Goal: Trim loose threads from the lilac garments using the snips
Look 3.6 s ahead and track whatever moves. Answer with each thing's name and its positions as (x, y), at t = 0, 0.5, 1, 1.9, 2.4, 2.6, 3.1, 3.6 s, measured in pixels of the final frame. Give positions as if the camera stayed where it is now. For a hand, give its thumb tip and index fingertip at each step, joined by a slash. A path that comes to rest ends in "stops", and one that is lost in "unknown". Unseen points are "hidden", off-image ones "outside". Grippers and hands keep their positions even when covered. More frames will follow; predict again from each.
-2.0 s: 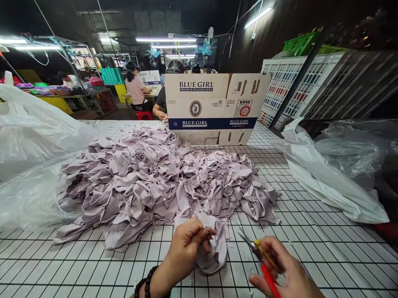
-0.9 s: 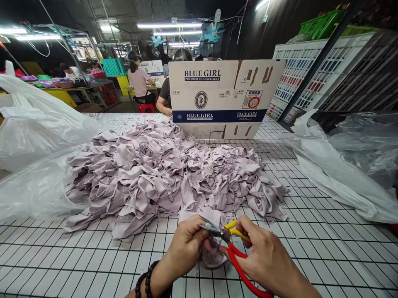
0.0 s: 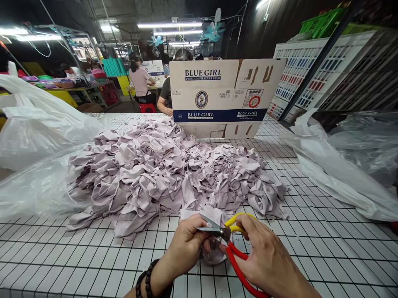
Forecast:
snips with red and yellow handles: (231, 239) (230, 242) (230, 244) (281, 250) (284, 276) (284, 276) (284, 276) hidden
lilac garment: (210, 243) (209, 243) (208, 243) (203, 234) (196, 248) (198, 245) (197, 233) (193, 228)
left hand: (214, 228)/(213, 243) (214, 228)/(213, 243) (213, 228)/(214, 241) (174, 251)/(177, 269) outside outside (199, 237)/(206, 251) (204, 218)/(216, 228)
right hand: (227, 242)/(236, 234) (225, 244)/(238, 240) (226, 244)/(240, 243) (285, 253)/(292, 256) (182, 207)/(184, 211) (194, 191)/(196, 195) (219, 210)/(217, 214) (228, 233)/(225, 235)

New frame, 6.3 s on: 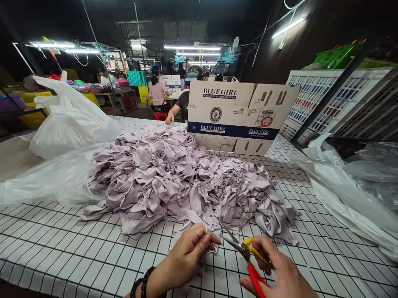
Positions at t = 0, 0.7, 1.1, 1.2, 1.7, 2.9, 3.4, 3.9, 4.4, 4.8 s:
snips with red and yellow handles: (250, 258) (227, 251) (226, 251) (225, 252) (226, 254) (244, 268) (238, 266) stops
left hand: (211, 234)/(218, 245) (209, 241)/(216, 253) (209, 242)/(214, 255) (209, 241)/(214, 255) (208, 242)/(213, 258) (217, 250)/(222, 268) (216, 253)/(221, 272) (214, 252)/(220, 271) (215, 257)/(221, 273) (215, 256)/(220, 275)
right hand: (241, 269)/(249, 251) (223, 266)/(233, 249) (222, 264)/(232, 249) (221, 264)/(232, 250) (222, 264)/(235, 254) (238, 268)/(255, 268) (232, 264)/(248, 265) (231, 265)/(246, 265) (236, 264)/(242, 259) (235, 265)/(244, 264)

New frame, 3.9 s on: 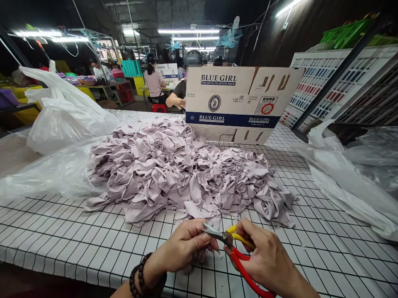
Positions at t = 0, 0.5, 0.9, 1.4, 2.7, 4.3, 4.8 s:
snips with red and yellow handles: (234, 246) (235, 248) (235, 248) (234, 248) (263, 243) hidden hidden
lilac garment: (195, 219) (196, 219) (195, 219) (195, 219) (188, 230) (150, 90) hidden
left hand: (213, 236)/(219, 252) (215, 240)/(220, 254) (214, 239)/(220, 256) (214, 238)/(219, 257) (191, 242)/(197, 244) unknown

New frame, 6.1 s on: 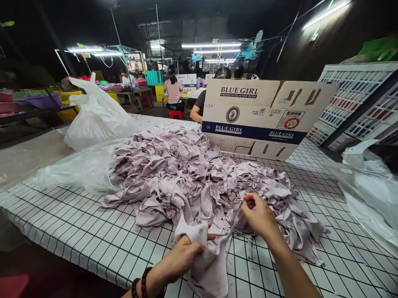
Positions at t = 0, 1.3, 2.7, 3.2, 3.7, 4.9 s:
snips with red and yellow handles: (292, 289) (292, 289) (292, 289) (296, 289) (298, 289) (234, 254)
lilac garment: (207, 252) (192, 238) (194, 239) (199, 240) (194, 236) (191, 234)
left hand: (208, 245)/(216, 237) (194, 219)/(195, 223) unknown
right hand: (238, 202)/(239, 200) (218, 216)/(211, 222) (199, 228)/(190, 226) unknown

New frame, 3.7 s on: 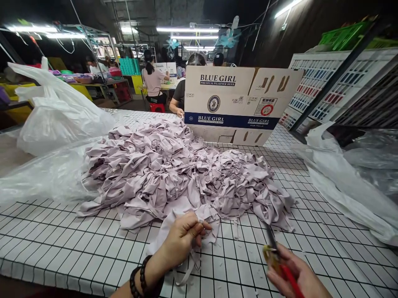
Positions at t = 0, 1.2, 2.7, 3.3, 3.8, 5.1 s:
snips with red and yellow handles: (277, 259) (221, 241) (220, 243) (221, 244) (223, 245) (267, 266)
lilac garment: (183, 229) (179, 229) (177, 229) (177, 230) (177, 230) (193, 229)
left hand: (204, 222)/(210, 231) (203, 229)/(208, 243) (199, 227)/(202, 244) (201, 230)/(205, 244) (203, 232)/(206, 248) (187, 228)/(188, 227)
right hand: (256, 268)/(259, 255) (220, 243)/(225, 237) (218, 246)/(226, 243) (217, 244)/(231, 248) (220, 243)/(237, 251) (229, 207)/(231, 212)

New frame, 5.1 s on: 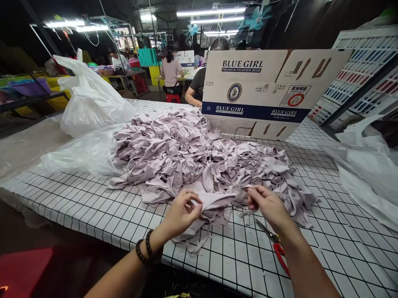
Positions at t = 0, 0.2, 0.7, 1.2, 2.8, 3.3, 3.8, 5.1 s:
snips with red and yellow handles: (277, 244) (277, 244) (277, 244) (277, 244) hidden (228, 230) (227, 229) (227, 235)
lilac garment: (206, 209) (198, 212) (197, 218) (195, 213) (212, 222) (207, 220) stops
left hand: (201, 207)/(202, 206) (197, 229)/(195, 235) (199, 233)/(212, 259) (198, 229)/(207, 233) (208, 215)/(213, 220) (211, 220)/(211, 236) (211, 222)/(211, 238) (212, 225)/(213, 240)
right hand: (244, 193)/(245, 199) (221, 217)/(225, 220) (211, 242)/(210, 249) (207, 227)/(199, 205) unknown

